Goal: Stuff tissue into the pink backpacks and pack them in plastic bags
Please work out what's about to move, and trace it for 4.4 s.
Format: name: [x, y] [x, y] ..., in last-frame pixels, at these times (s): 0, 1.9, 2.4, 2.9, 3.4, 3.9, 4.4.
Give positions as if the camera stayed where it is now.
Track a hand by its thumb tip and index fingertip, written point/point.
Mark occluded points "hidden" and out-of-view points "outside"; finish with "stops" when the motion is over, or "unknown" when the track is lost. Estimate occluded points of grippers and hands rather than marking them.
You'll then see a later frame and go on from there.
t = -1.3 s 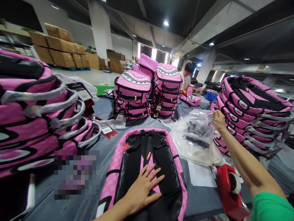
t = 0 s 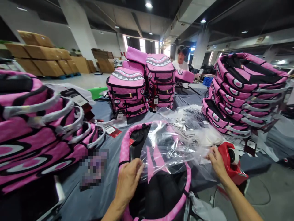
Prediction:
pink and black backpack: [155, 169] [155, 169] [152, 176] [153, 167] [150, 139] stops
clear plastic bag: [172, 144] [150, 139] [155, 179] [154, 177] [148, 153] stops
dark hang tag with white barcode label: hidden hidden hidden hidden [173, 189] [172, 197] [178, 197]
left hand: [141, 165]/[141, 168] [101, 182]/[106, 174] unknown
right hand: [207, 155]/[209, 156] [188, 148]/[185, 143] [203, 200]/[198, 199] [184, 183]/[179, 184] [185, 179]/[184, 168] [180, 186]/[181, 183] [187, 192]/[192, 191]

